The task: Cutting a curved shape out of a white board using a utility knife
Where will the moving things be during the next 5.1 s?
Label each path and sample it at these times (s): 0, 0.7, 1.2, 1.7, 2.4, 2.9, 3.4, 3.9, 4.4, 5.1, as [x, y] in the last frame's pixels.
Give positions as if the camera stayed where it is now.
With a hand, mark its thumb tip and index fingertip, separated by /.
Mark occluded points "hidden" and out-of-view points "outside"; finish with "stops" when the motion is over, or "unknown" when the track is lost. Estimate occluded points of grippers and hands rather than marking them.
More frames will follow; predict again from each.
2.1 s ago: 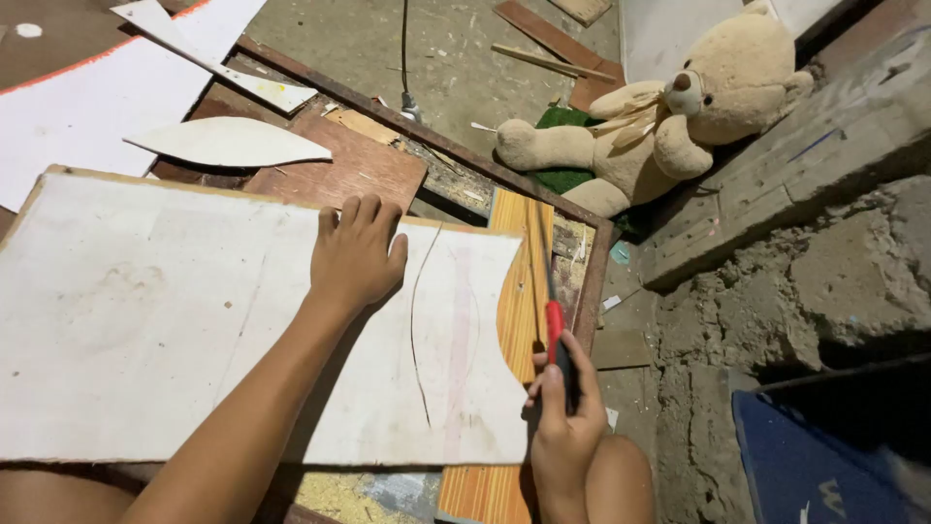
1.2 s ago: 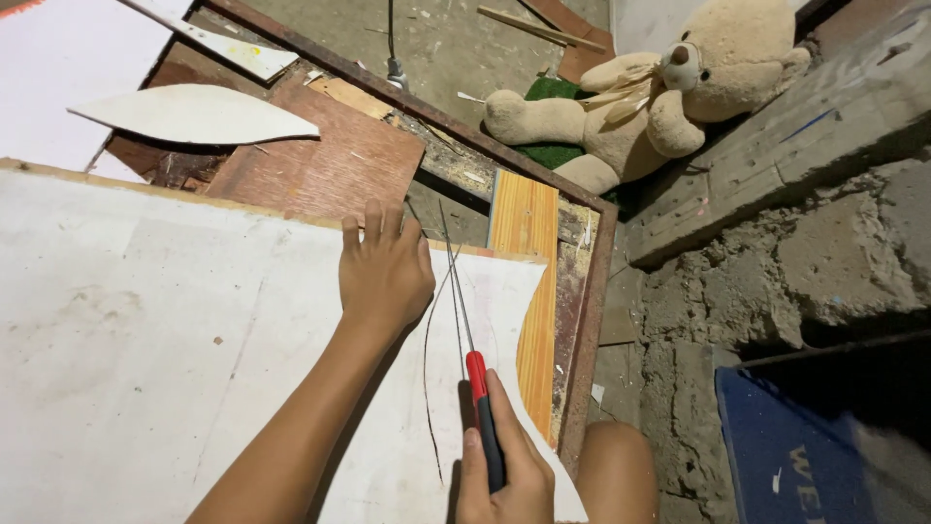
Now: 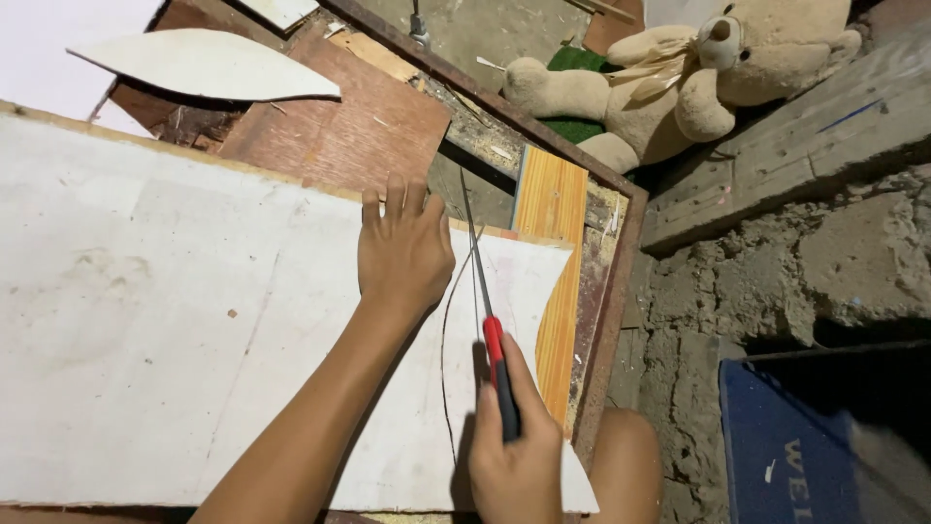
red and black handled hand saw: [492, 326] [505, 394] [493, 323] [493, 318] [494, 309] [545, 363] [516, 359] [511, 359] [495, 347] [472, 280]
large white board with a drawn curve: [265, 332] [267, 327] [267, 321] [269, 324] [260, 337] [251, 324] [251, 317] [250, 317] [251, 314] [254, 321]
left hand: [443, 219]/[434, 217] [444, 220]/[433, 215] [447, 224]/[439, 221] [447, 223]/[436, 221] [446, 213]/[432, 205] [432, 197]/[415, 180] [445, 205]/[434, 202] [439, 205]/[425, 190] [438, 201]/[427, 192] [438, 205]/[424, 185]
right hand: [491, 390]/[501, 332] [508, 466]/[518, 406] [492, 389]/[508, 332] unknown

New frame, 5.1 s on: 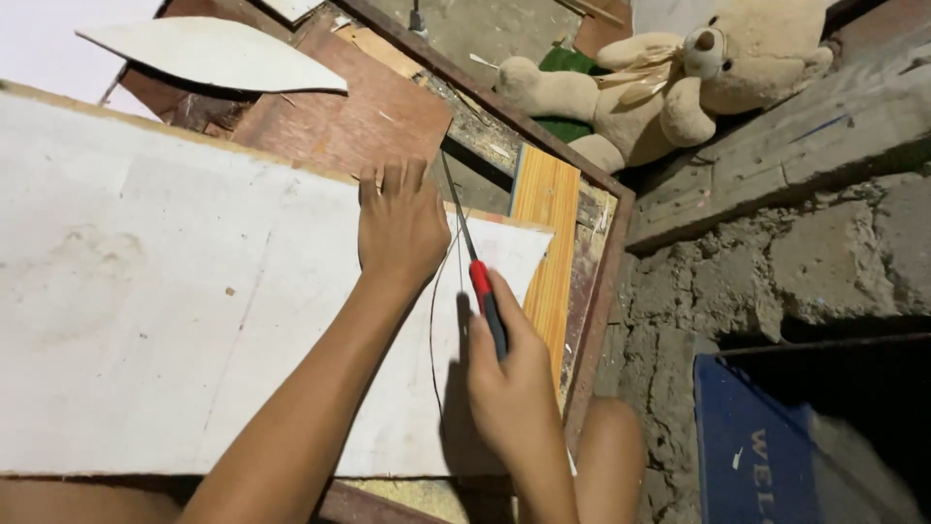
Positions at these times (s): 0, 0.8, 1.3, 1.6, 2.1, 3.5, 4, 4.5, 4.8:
red and black handled hand saw: [477, 271] [481, 299] [478, 300] [483, 314] [493, 307] hidden [607, 381] [597, 379] [587, 383]
large white board with a drawn curve: [262, 306] [262, 314] [256, 305] [257, 300] [249, 311] [249, 321] stops
left hand: [441, 199]/[427, 179] [439, 196]/[429, 184] [439, 193]/[429, 177] [441, 197]/[433, 192] [434, 200]/[427, 201] [486, 277]/[501, 309] [531, 332]/[536, 369] [570, 391]/[603, 399] [436, 285]/[438, 297]
right hand: [477, 317]/[491, 269] [485, 345]/[493, 296] [478, 347]/[489, 295] [482, 359]/[494, 307] [502, 363]/[516, 309] unknown

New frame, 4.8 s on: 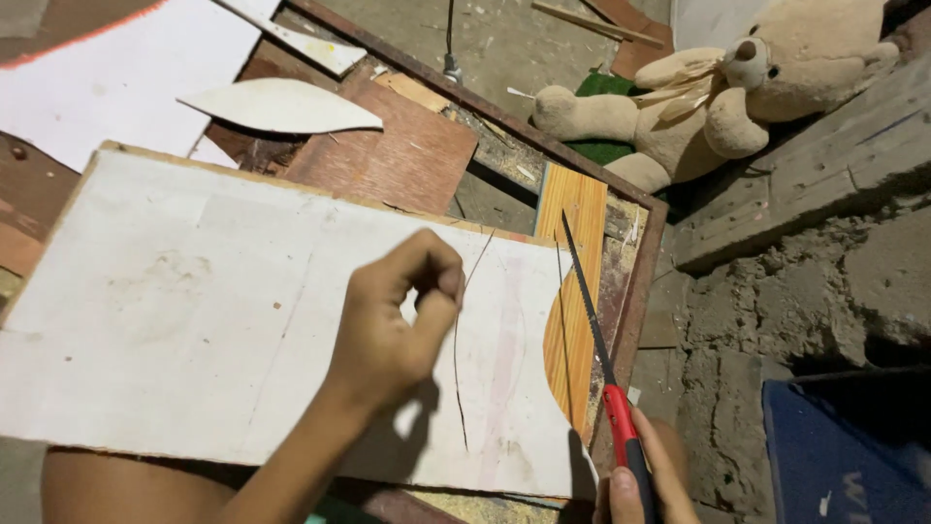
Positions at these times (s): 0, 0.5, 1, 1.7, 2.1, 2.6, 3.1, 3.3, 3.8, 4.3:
red and black handled hand saw: [614, 394] [549, 374] [519, 368] [515, 376] [508, 369] [492, 291] [492, 277] [493, 279] [522, 367] [510, 367]
left hand: [446, 290]/[447, 300] [450, 218]/[450, 214] [455, 227]/[450, 223] [448, 233]/[452, 238] [449, 230]/[455, 231] [463, 225]/[457, 221] [445, 228]/[433, 207] [445, 230]/[437, 207] [442, 230]/[433, 215] [440, 228]/[431, 214]
right hand: [621, 469]/[635, 410] [555, 445]/[571, 388] [528, 440]/[540, 378] [532, 438]/[528, 372] [511, 437]/[512, 368] [492, 327]/[503, 287] [495, 314]/[505, 277] [501, 316]/[505, 280] [530, 434]/[540, 384] [517, 433]/[528, 379]

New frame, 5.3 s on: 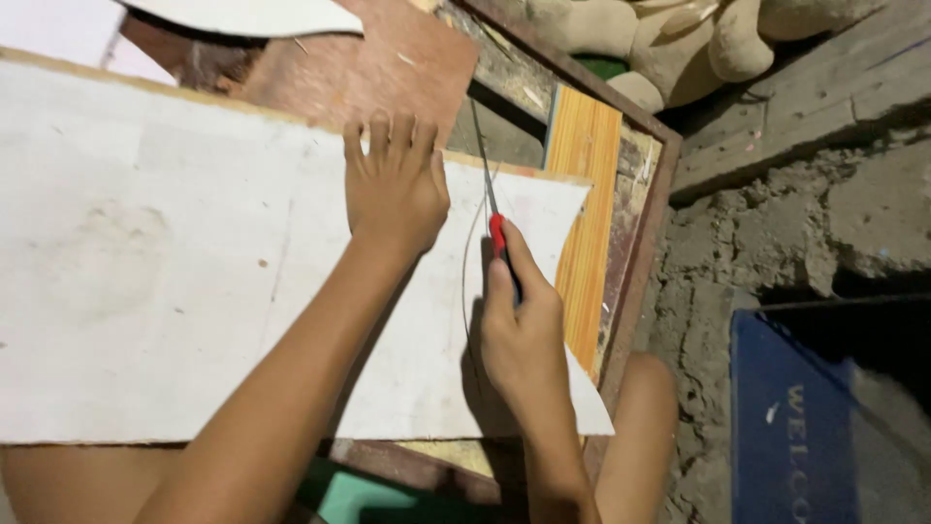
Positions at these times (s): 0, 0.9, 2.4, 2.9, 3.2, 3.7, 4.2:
red and black handled hand saw: [496, 223] [493, 206] [530, 372] [536, 354] [539, 346] [541, 341] [541, 333]
large white board with a drawn curve: [291, 274] [282, 271] [273, 305] [287, 298] stops
left hand: [444, 155]/[429, 146] [445, 163]/[433, 152] [417, 155]/[411, 134] [414, 172]/[417, 156] [427, 164]/[423, 157] stops
right hand: [504, 267]/[502, 223] [494, 238]/[500, 201] [491, 457]/[562, 377] unknown

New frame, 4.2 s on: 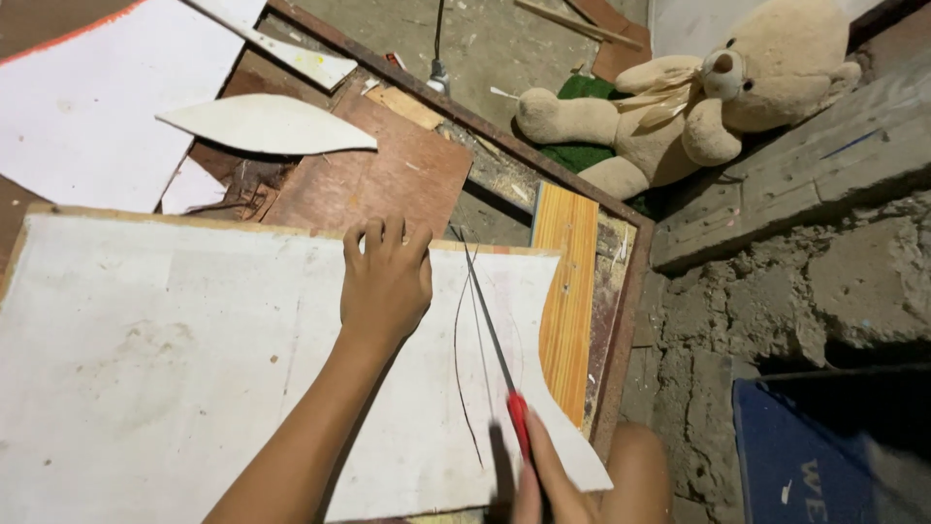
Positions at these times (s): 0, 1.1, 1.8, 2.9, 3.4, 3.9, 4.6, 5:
red and black handled hand saw: [515, 402] [510, 409] [486, 309] [479, 247] [578, 371] [552, 374] [552, 373] [571, 368]
large white board with a drawn curve: [295, 371] [289, 372] [295, 358] [290, 359] [293, 378] [300, 377] [317, 370] [317, 370]
left hand: [419, 254]/[420, 246] [414, 260]/[419, 243] [421, 256]/[425, 237] [422, 257]/[422, 239] [435, 263]/[447, 240] [465, 251]/[462, 252] [437, 207]/[432, 219] [416, 196]/[427, 215]
right hand: [520, 438]/[513, 382] [529, 454]/[523, 394] [494, 355]/[490, 306] [492, 279]/[490, 243] [558, 427]/[584, 394] [538, 431]/[570, 399] [539, 426]/[570, 396] [556, 420]/[589, 391]

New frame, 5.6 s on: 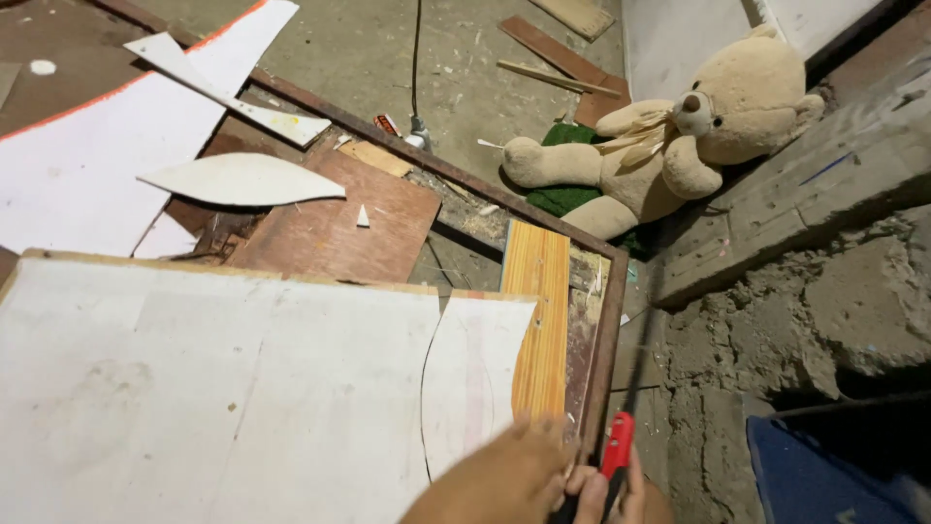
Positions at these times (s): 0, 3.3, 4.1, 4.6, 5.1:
red and black handled hand saw: [623, 422] [571, 394] stops
left hand: [548, 459]/[548, 459] [387, 376]/[391, 380] stops
right hand: [590, 474]/[626, 440] [558, 440]/[585, 409] unknown

